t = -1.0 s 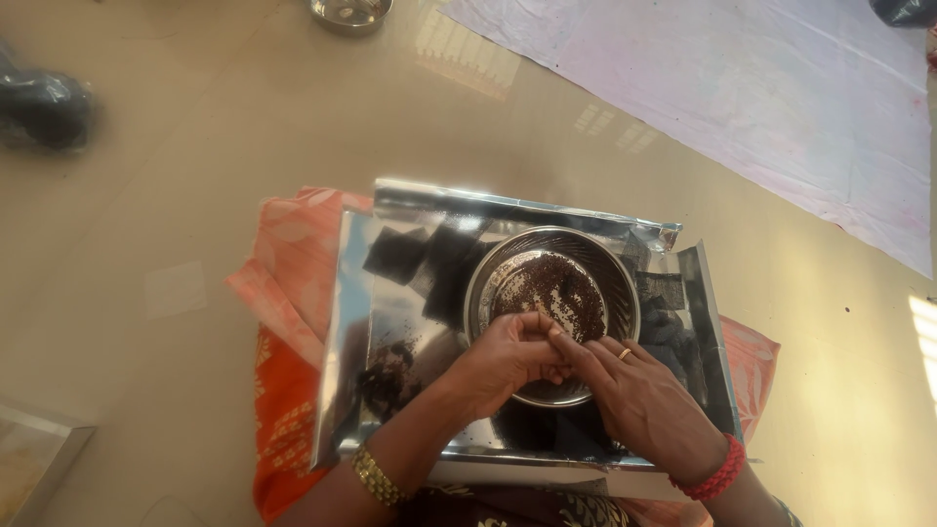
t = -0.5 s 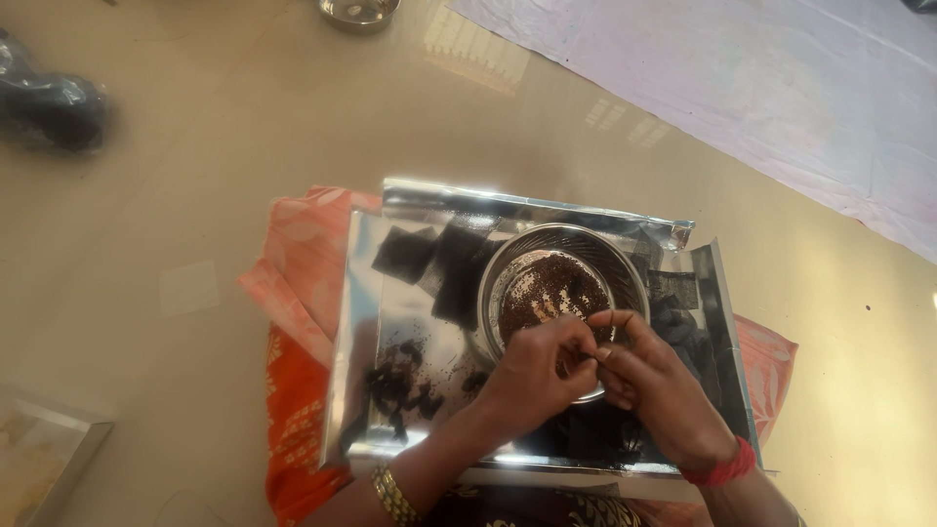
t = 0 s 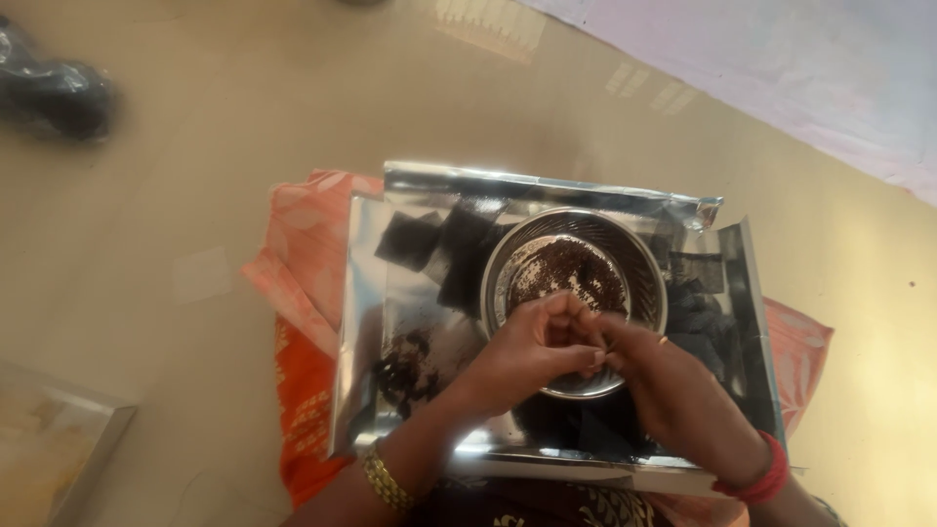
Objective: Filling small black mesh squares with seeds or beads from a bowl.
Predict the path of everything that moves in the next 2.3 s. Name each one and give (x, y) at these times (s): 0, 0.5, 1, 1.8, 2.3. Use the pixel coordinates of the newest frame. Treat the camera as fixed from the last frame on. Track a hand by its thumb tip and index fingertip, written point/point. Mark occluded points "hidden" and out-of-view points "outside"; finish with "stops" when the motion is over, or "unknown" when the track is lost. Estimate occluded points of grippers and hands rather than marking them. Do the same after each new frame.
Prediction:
black mesh square: hidden hidden (559, 400) (559, 400) (623, 397)
steel bowl of seeds: (574, 300) (574, 300) (574, 300) (590, 276) (593, 273)
left hand: (597, 358)/(592, 340) (600, 357)/(592, 340) (441, 383)/(444, 372) (531, 392)/(533, 366) (571, 408)/(565, 394)
right hand: (621, 365)/(597, 312) (625, 345)/(620, 300) (610, 428)/(578, 396) (578, 444)/(572, 399) (666, 404)/(656, 397)

